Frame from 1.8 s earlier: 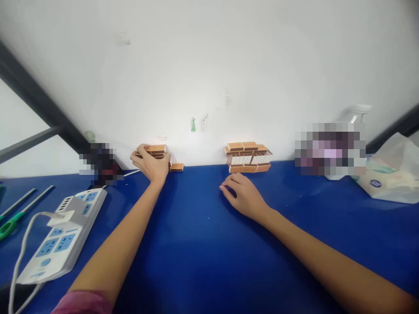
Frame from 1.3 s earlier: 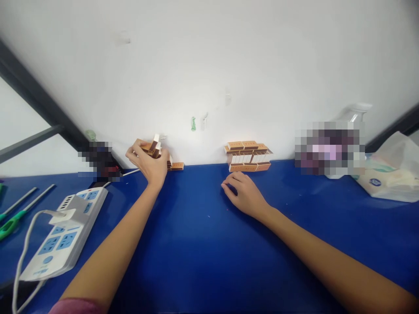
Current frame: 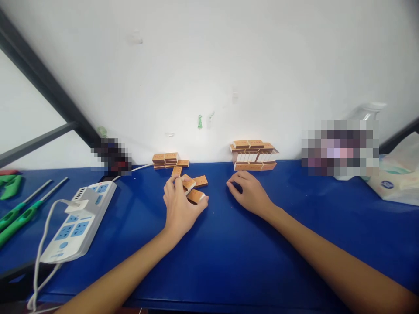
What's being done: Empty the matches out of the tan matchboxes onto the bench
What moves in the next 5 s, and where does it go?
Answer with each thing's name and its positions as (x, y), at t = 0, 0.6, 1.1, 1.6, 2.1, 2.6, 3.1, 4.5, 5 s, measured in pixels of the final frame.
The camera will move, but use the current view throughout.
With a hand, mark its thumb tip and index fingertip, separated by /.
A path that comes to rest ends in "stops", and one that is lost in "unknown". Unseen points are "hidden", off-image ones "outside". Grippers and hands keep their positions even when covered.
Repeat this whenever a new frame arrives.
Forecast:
bunch of tan matchboxes: (192, 189) (190, 191) (190, 191) (190, 191) (190, 191) (190, 191) (183, 189) (188, 213) (186, 227)
stack of tan matchboxes: (166, 159) (169, 158) (165, 158) (161, 158) (213, 196) (224, 205) (226, 206) (215, 215) (221, 222)
tan matchbox sleeve: (201, 181) (201, 181) (201, 181) (201, 181) (201, 181) (201, 181) (201, 181) (208, 187) (213, 192)
left hand: (204, 198)/(191, 184) (178, 157)/(156, 152) (177, 161)/(156, 155) (173, 161)/(151, 154) (223, 210)/(209, 179) (239, 221)/(223, 190) (236, 225)/(221, 198) (206, 193)/(203, 188) (210, 184)/(210, 187)
right hand: (229, 183)/(228, 186) (230, 182)/(230, 186) (231, 183)/(229, 187) (230, 182)/(230, 186) (237, 175)/(236, 179) (234, 178)/(234, 182) (222, 191)/(229, 194) (209, 230)/(211, 209) (212, 192)/(211, 185)

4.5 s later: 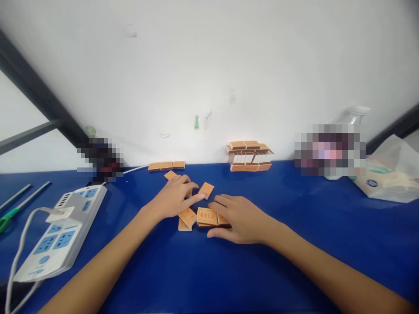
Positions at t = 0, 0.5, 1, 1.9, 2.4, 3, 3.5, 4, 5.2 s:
bunch of tan matchboxes: (186, 217) (184, 231) stops
stack of tan matchboxes: (214, 218) (221, 226) stops
tan matchbox sleeve: (206, 189) (212, 195) (214, 176) (211, 179) (215, 178) (213, 179) (213, 182) (220, 179) (286, 148)
left hand: (205, 196)/(201, 191) (208, 187)/(208, 189) (207, 183)/(209, 176) (211, 187)/(209, 175) (214, 188)/(211, 175) (208, 185)/(210, 176) (212, 192)/(214, 178) (211, 190)/(210, 178) (203, 188)/(204, 182)
right hand: (209, 235)/(210, 212) (211, 195)/(209, 188) (209, 183)/(208, 173) (217, 180)/(219, 177) (219, 177)/(221, 184) (218, 183)/(221, 184) (220, 185)/(221, 184) (222, 176)/(226, 184) (292, 146)/(287, 152)

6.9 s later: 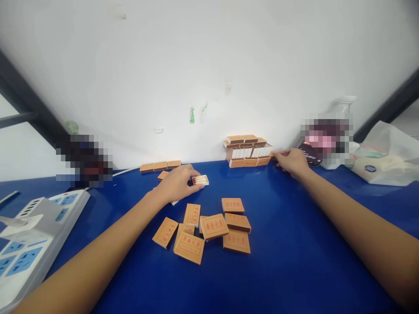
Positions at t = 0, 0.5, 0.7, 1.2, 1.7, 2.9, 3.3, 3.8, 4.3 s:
right hand: (273, 153)/(273, 158) (271, 155)/(273, 157) (271, 156)/(275, 153) (261, 167)/(270, 168) (256, 166)/(265, 164) (229, 158)/(225, 146) (226, 158)/(226, 144) (217, 170)/(214, 170) (211, 178)/(212, 183)

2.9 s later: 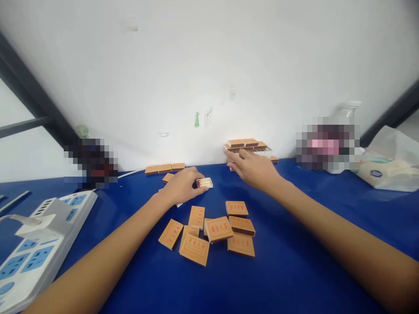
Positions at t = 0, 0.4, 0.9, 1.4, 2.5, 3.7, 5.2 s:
white matchbox tray: (204, 183) (205, 183) (208, 183) (212, 186) (212, 183) (217, 173) hidden
bunch of red-tipped matches: (204, 182) (205, 182) (208, 182) (212, 185) (213, 189) stops
left hand: (208, 187)/(207, 181) (208, 187)/(208, 181) (210, 190)/(211, 182) (213, 193)/(214, 180) (214, 194)/(215, 181) (214, 194)/(213, 188) (183, 174)/(180, 170)
right hand: (234, 162)/(230, 149) (231, 162)/(230, 147) (222, 174)/(219, 173) (217, 181)/(217, 186) (221, 186)/(217, 185) (221, 175)/(222, 175) (209, 171)/(210, 175)

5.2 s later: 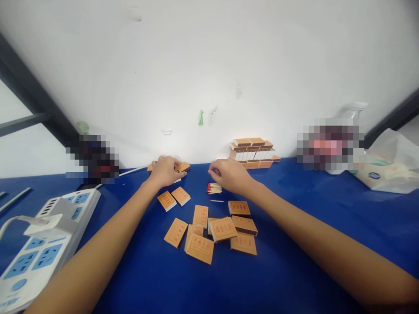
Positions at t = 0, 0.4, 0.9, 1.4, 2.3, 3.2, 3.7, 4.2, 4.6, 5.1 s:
tan matchbox sleeve: (183, 167) (199, 164) (204, 166) (212, 163) (208, 171) (280, 155) stops
white matchbox tray: hidden hidden (196, 167) (196, 165) (198, 185) (197, 183) (197, 181) (206, 178) (211, 178) (216, 178)
bunch of red-tipped matches: hidden hidden hidden (196, 164) (198, 184) (197, 182) (197, 180) (207, 177) (211, 178) (216, 180)
left hand: (185, 173)/(182, 168) (200, 171)/(201, 164) (203, 174)/(203, 164) (198, 171)/(200, 164) (196, 192)/(197, 184) (197, 190)/(195, 184) (198, 188)/(196, 182) (207, 183)/(206, 175) (210, 183)/(211, 176) (219, 193)/(214, 174)
right hand: (211, 171)/(212, 174) (206, 162)/(206, 164) (211, 163)/(213, 169) (217, 161)/(219, 167) (209, 174)/(210, 165) (284, 159)/(279, 154) (279, 158)/(279, 153) (225, 161)/(229, 164) (213, 176)/(214, 180) (217, 176)/(219, 178)

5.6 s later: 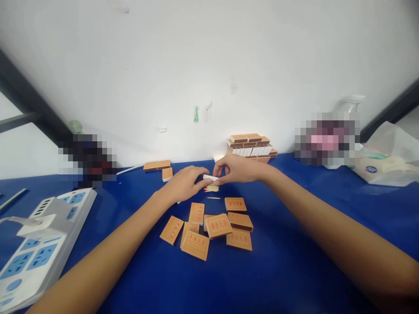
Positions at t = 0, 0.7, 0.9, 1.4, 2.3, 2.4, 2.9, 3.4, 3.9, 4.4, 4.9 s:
white matchbox tray: (211, 179) (213, 180) (214, 178) (210, 174) (193, 166) (193, 166) (187, 167) (198, 176) (205, 161) stops
left hand: (212, 180)/(212, 176) (216, 190)/(216, 176) (217, 191)/(216, 173) (213, 178)/(215, 180) (190, 158)/(191, 163) (190, 158)/(191, 164) (181, 165)/(185, 164) (179, 162)/(180, 162) (172, 165)/(170, 165) (177, 171)/(166, 172) (178, 177)/(176, 167)
right hand: (216, 185)/(216, 179) (219, 185)/(216, 176) (221, 182)/(218, 173) (213, 176)/(213, 173) (198, 174)/(198, 163) (197, 171)/(196, 169) (200, 165)/(199, 166) (195, 178)/(198, 177) (208, 161)/(209, 163) (207, 172)/(207, 173) (211, 179)/(215, 180)

